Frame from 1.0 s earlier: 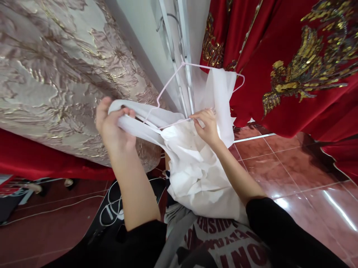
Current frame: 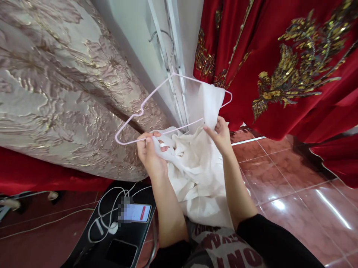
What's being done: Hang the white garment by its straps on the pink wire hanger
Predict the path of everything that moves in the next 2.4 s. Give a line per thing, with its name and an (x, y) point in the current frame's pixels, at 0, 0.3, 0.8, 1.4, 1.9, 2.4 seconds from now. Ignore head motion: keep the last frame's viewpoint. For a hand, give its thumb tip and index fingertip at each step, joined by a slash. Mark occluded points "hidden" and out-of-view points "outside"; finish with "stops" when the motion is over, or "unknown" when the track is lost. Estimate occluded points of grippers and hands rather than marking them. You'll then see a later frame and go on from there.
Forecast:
white garment: (199, 167) (198, 164) (198, 160) (201, 171) (193, 172) (184, 169)
left hand: (152, 134)/(151, 138) (148, 136)/(147, 140) (148, 138)/(147, 140) (158, 135)/(155, 137) (154, 138)/(152, 139) (115, 123)/(89, 113)
right hand: (204, 126)/(212, 116) (213, 121)/(214, 126) (248, 85)/(251, 80) (242, 123)/(251, 112) (201, 123)/(207, 114) (199, 123)/(208, 117)

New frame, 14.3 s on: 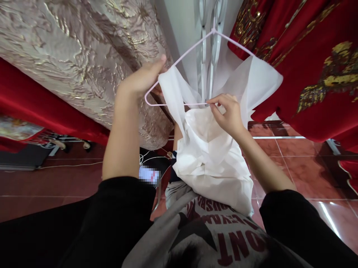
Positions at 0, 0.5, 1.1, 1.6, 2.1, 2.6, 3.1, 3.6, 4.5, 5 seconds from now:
white garment: (210, 147) (207, 151) (208, 150) (207, 150) (213, 148) (214, 148) (213, 148) (207, 153) (202, 146) (210, 150)
left hand: (158, 51)/(166, 78) (186, 99)/(174, 94) (163, 86)/(163, 87) (152, 109)/(155, 99) (176, 103)/(178, 105) (175, 103)/(178, 107) (178, 103)/(182, 105) (178, 106)/(185, 108) (167, 64)/(173, 71) (166, 74)/(166, 79)
right hand: (212, 105)/(207, 107) (212, 108)/(203, 108) (210, 105)/(207, 106) (208, 109)/(200, 105) (250, 100)/(277, 89) (255, 87)/(258, 97) (298, 97)/(298, 92) (217, 100)/(215, 96) (212, 103)/(210, 101) (259, 103)/(267, 108)

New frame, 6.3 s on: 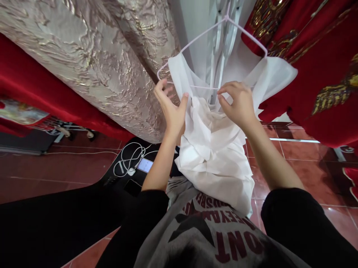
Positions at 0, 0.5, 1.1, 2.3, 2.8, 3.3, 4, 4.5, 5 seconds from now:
left hand: (189, 93)/(168, 82) (194, 96)/(181, 92) (179, 85)/(174, 93) (159, 80)/(157, 82) (158, 81)/(156, 82) (156, 80)/(154, 80) (152, 71)/(154, 79) (155, 101)/(154, 101) (159, 115)/(158, 113)
right hand: (216, 96)/(216, 96) (218, 100)/(217, 102) (218, 101)/(216, 102) (236, 102)/(234, 98) (274, 93)/(265, 95) (279, 91)/(272, 92) (316, 43)/(303, 46) (255, 94)/(257, 85) (228, 88)/(227, 84)

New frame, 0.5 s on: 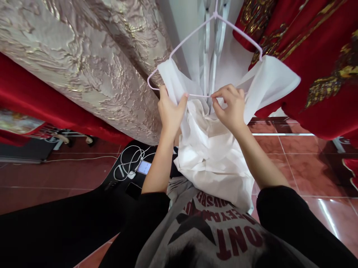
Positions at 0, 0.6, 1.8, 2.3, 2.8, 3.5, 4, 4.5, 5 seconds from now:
white garment: (213, 147) (211, 146) (209, 145) (211, 142) (210, 143) (210, 139) (207, 148) (209, 149) (205, 145)
pink wire hanger: (217, 57) (215, 58) (215, 54) (214, 52) (213, 52) (210, 52) (215, 47) (215, 56) (214, 59)
left hand: (188, 95)/(175, 92) (172, 85)/(167, 93) (151, 81)/(150, 82) (151, 81)/(149, 83) (148, 81)/(147, 81) (144, 72)/(146, 79) (150, 102)/(149, 103) (154, 116)/(154, 114) (149, 64)/(156, 61)
right hand: (213, 98)/(212, 100) (213, 99)/(211, 100) (230, 99)/(228, 95) (269, 88)/(261, 90) (273, 85)/(267, 86) (307, 33)/(295, 38) (248, 90)/(250, 81) (222, 85)/(222, 81) (223, 95)/(226, 91)

